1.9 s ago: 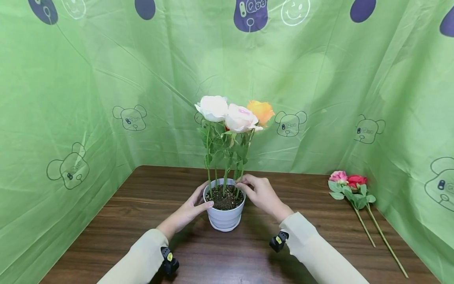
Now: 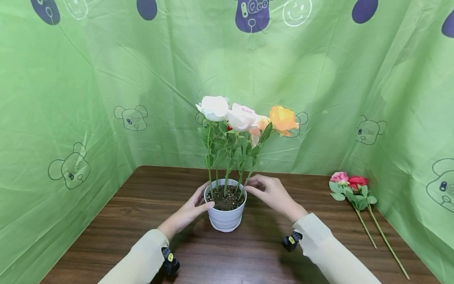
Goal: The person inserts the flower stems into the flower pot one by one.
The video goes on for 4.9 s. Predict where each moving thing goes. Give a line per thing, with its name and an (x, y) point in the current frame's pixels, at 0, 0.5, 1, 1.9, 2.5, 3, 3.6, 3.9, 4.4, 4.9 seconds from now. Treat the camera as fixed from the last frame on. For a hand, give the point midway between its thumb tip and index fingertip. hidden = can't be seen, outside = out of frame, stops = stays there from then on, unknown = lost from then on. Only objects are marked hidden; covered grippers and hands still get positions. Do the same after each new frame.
pink rose: (352, 203) (352, 203) (352, 203) (352, 203) (352, 204) (350, 203) (345, 197) (339, 188) (327, 177) (314, 159)
right hand: (245, 188) (270, 190) (302, 194) (355, 209) (361, 218) (359, 223) (352, 218) (345, 211) (330, 199) (315, 185)

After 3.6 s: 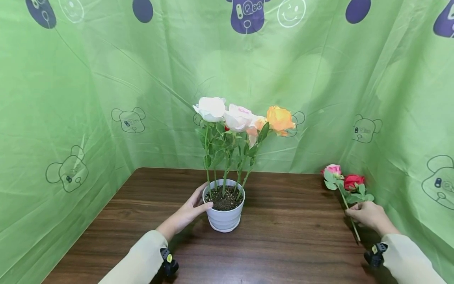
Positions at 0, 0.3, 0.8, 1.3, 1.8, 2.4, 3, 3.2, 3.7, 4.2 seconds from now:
pink rose: (341, 195) (336, 187) (323, 175) (310, 158) (303, 146) (293, 137) (262, 143) (252, 146) (230, 157) (218, 158)
right hand: (349, 216) (342, 209) (327, 197) (312, 184) (301, 175) (287, 171) (258, 177) (248, 181) (227, 187) (215, 187)

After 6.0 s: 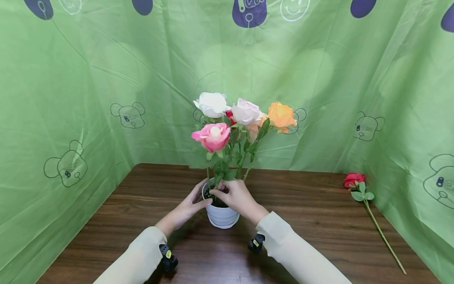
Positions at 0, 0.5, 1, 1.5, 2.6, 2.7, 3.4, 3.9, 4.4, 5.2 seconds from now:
right hand: (212, 194) (211, 196) (210, 195) (211, 192) (238, 195) (241, 196) (287, 201) (320, 203) (353, 210) unknown

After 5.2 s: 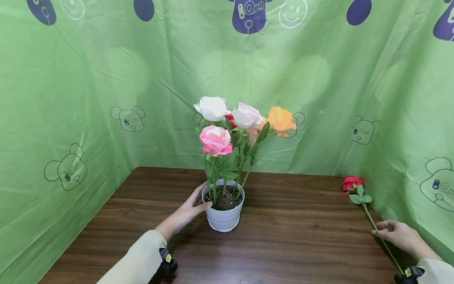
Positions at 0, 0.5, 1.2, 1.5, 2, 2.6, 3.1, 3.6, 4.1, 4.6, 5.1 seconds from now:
long-stemmed red rose: (370, 217) (368, 213) (367, 211) (361, 202) (349, 184) (333, 163) (323, 149) (312, 135) (293, 130) (275, 135) (252, 145)

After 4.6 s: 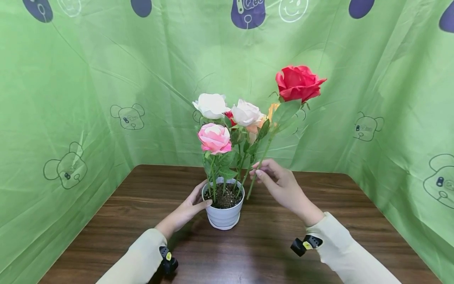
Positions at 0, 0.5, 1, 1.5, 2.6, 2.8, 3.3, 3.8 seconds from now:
long-stemmed red rose: (275, 133) (251, 143) (245, 148) (234, 151) (226, 155) stops
right hand: (254, 173) (237, 179) (232, 179) (227, 185) (222, 193) stops

